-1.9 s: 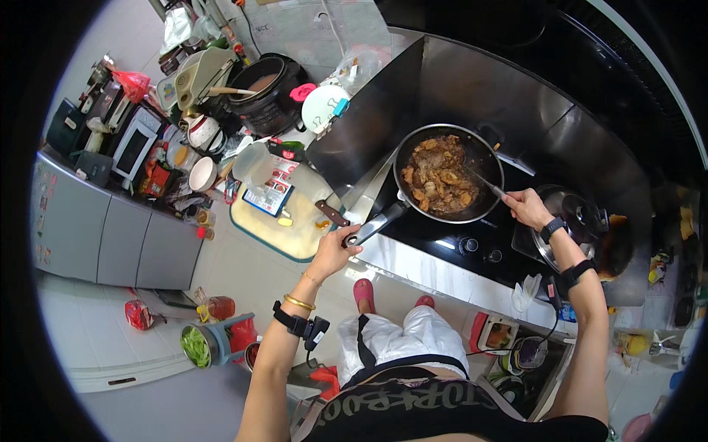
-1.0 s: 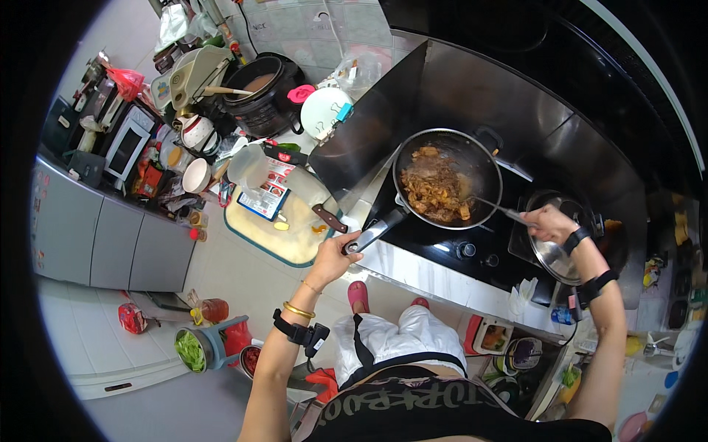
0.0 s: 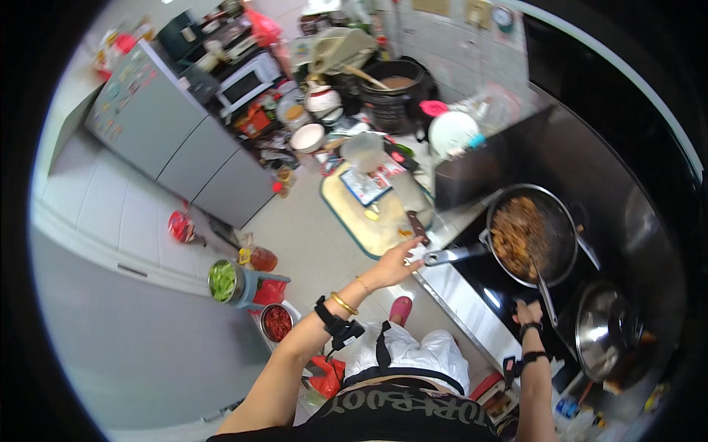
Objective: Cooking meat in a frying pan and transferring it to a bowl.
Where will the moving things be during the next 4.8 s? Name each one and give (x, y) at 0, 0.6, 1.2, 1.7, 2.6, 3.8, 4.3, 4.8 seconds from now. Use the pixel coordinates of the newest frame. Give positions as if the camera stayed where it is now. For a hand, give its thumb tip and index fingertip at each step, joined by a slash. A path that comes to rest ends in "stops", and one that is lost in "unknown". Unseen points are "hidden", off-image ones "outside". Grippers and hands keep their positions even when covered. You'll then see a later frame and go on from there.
grey cabinet door: hidden hidden hidden (416, 261) (416, 261) (416, 261) (406, 320) (408, 332)
left hand: (421, 263)/(421, 238) (430, 241)/(432, 223) (401, 269)/(403, 261) (375, 281)/(380, 272) (373, 256)/(382, 249) (328, 301)/(335, 294) (347, 312)/(352, 302) (358, 296)/(363, 290)
right hand: (518, 301)/(524, 304) (502, 336)/(504, 345) (474, 324)/(472, 322) (442, 318)/(440, 320) (418, 295)/(414, 294) (457, 277)/(457, 271) (460, 325)/(465, 326) (444, 334)/(454, 341)

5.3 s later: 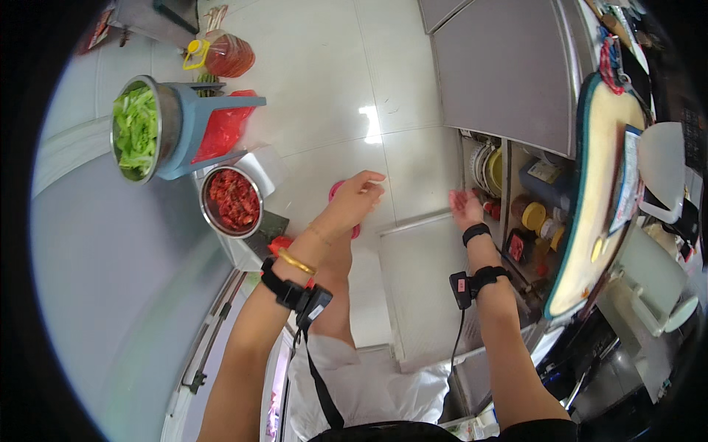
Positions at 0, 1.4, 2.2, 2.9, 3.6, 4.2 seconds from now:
cream two-handled enamel pot: (489, 170) (487, 167) (469, 181) (394, 192) (393, 197) (358, 195)
yellow handled bowl: (497, 171) (497, 167) (482, 181) (395, 195) (412, 197) (485, 176)
left hand: (376, 191)/(381, 180) (387, 199)/(390, 192) (387, 214)/(391, 201) (357, 211)/(358, 194) (349, 222)/(356, 199) (317, 225)/(319, 203)
right hand: (462, 186)/(450, 188) (497, 186)/(485, 181) (463, 205)/(464, 198) (440, 207)/(442, 188) (416, 218)/(426, 211) (485, 193)/(473, 189)

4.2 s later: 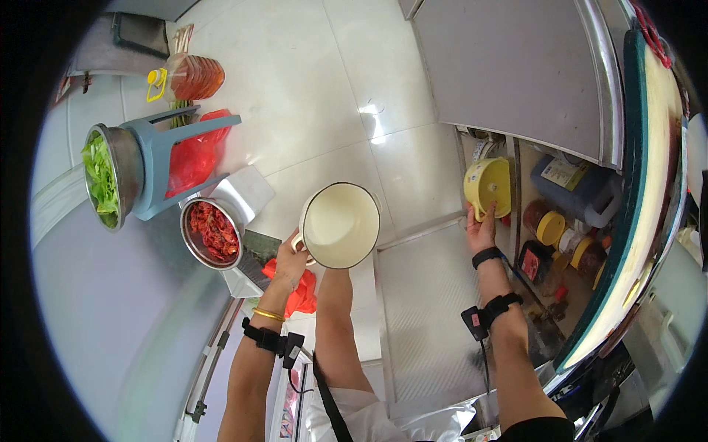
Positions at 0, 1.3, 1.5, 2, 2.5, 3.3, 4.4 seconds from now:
metal spatula: hidden (604, 432) (604, 432) (606, 350) (615, 354) (610, 361) (631, 420)
grey cabinet door: (431, 315) (467, 293) (535, 286) hidden hidden hidden hidden
cream two-handled enamel pot: (338, 225) (281, 257) (404, 245) (491, 311) (523, 280) (536, 321) (620, 321)
left hand: (310, 251)/(310, 227) (225, 318)/(234, 283) (260, 316)/(290, 274) (419, 336)/(448, 306) (477, 298)/(491, 273) (486, 348)/(502, 320) (590, 336)/(598, 314)
right hand: (492, 201)/(480, 197) (467, 271)/(467, 239) (546, 337)/(555, 313) (587, 339)/(579, 338) (593, 329)/(579, 326) (580, 346)/(568, 337) (606, 425)/(597, 418)

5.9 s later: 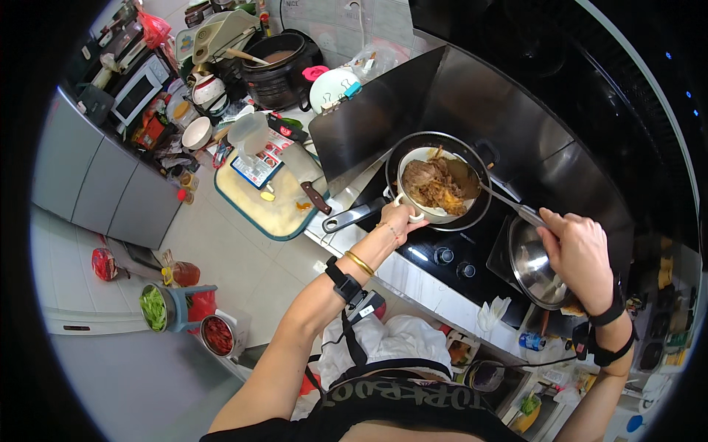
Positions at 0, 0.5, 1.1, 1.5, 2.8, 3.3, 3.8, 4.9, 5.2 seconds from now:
metal spatula: (500, 197) (510, 207) (506, 190) (452, 209) (510, 193) (521, 194) (497, 173) (453, 198) (462, 211)
browned meat pieces: (434, 185) (429, 190) (388, 235) (388, 252) (430, 185) (427, 192) (399, 241) (409, 246) (412, 243)
cream two-handled enamel pot: (436, 186) (433, 188) (381, 238) (384, 255) (428, 186) (425, 193) (393, 245) (404, 250) (407, 245)
left hand: (415, 211)/(416, 201) (405, 217)/(408, 205) (345, 274)/(352, 257) (349, 291)/(354, 273) (398, 213)/(401, 202) (392, 225)/(397, 208) (356, 279)/(362, 263) (365, 285)/(371, 269) (369, 278)/(375, 263)
right hand: (547, 230)/(548, 214) (559, 256)/(559, 238) (539, 189)/(535, 186) (481, 225)/(476, 224) (568, 249)/(566, 229) (578, 245)/(573, 233) (525, 185)/(525, 181) (481, 213)/(476, 214) (484, 239)/(481, 235)

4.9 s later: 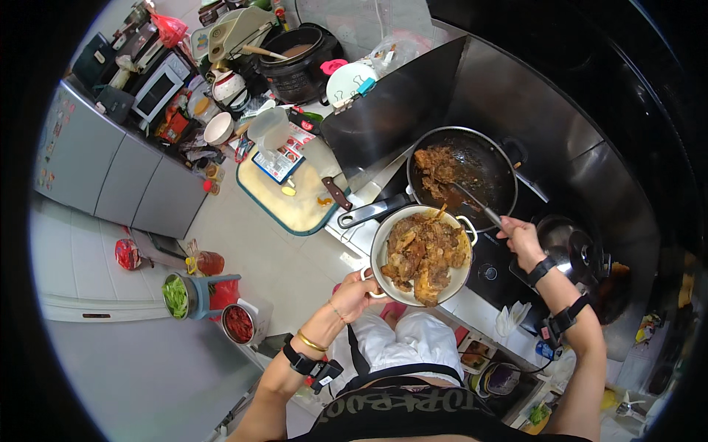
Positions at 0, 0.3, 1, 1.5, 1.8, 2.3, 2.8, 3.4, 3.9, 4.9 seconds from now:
metal spatula: (476, 201) (484, 215) (524, 230) (529, 223) (530, 223) (521, 176) (529, 206) (488, 200) (523, 212) (521, 210)
browned meat pieces: (425, 254) (428, 250) (447, 196) (443, 200) (443, 208) (412, 245) (416, 252) (416, 255) (427, 255) (437, 243)
cream two-handled enamel pot: (421, 255) (425, 250) (443, 197) (439, 200) (440, 208) (409, 246) (413, 255) (412, 258) (424, 256) (434, 244)
left hand: (380, 288)/(387, 272) (385, 281)/(391, 267) (412, 225)/(417, 216) (405, 230)/(412, 213) (403, 240)/(411, 222) (369, 284)/(377, 266) (372, 290)/(378, 273) (370, 292)/(377, 276) (380, 286)/(387, 271) (392, 273)/(399, 258)
right hand: (504, 219)/(499, 219) (505, 246)/(502, 240) (572, 290)/(571, 272) (582, 295)/(584, 274) (584, 275)/(574, 266) (551, 182)/(548, 176) (568, 205)/(565, 203) (526, 225)/(525, 220) (571, 216)/(565, 213) (556, 259)/(553, 250)

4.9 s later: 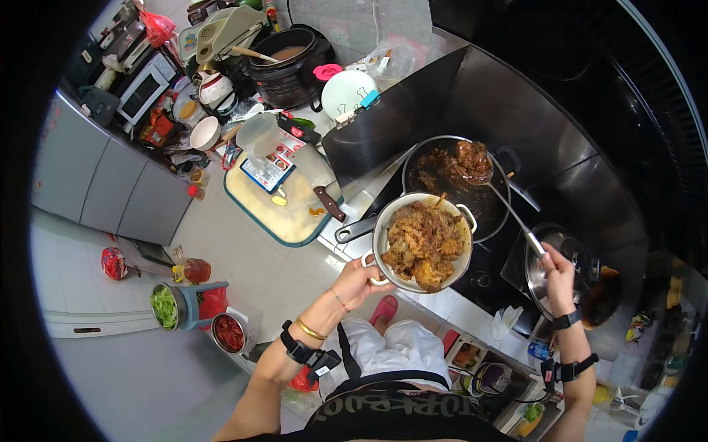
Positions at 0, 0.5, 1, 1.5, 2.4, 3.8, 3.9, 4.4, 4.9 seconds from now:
metal spatula: (509, 208) (527, 212) (534, 233) (510, 227) (505, 180) (499, 200) (517, 199) (536, 222) (526, 208)
browned meat pieces: (426, 242) (437, 207) (436, 215) (439, 222) (418, 249) (424, 239) (427, 233) (437, 211) (430, 226)
cream two-handled enamel pot: (423, 243) (434, 207) (433, 215) (436, 221) (416, 251) (421, 240) (425, 235) (434, 212) (427, 229)
left hand: (381, 274)/(388, 258) (396, 239)/(404, 219) (393, 247)/(402, 228) (395, 250)/(404, 229) (372, 284)/(381, 266) (378, 273)/(385, 255) (381, 266)/(389, 248) (392, 243)/(401, 224) (383, 262)/(392, 243)
right hand: (545, 254)/(542, 245) (596, 290)/(593, 268) (594, 306)/(595, 286) (578, 298)/(568, 274) (544, 194)/(542, 190) (541, 250)/(536, 241) (566, 260)/(563, 249) (605, 321)/(606, 300) (574, 250)/(569, 244)

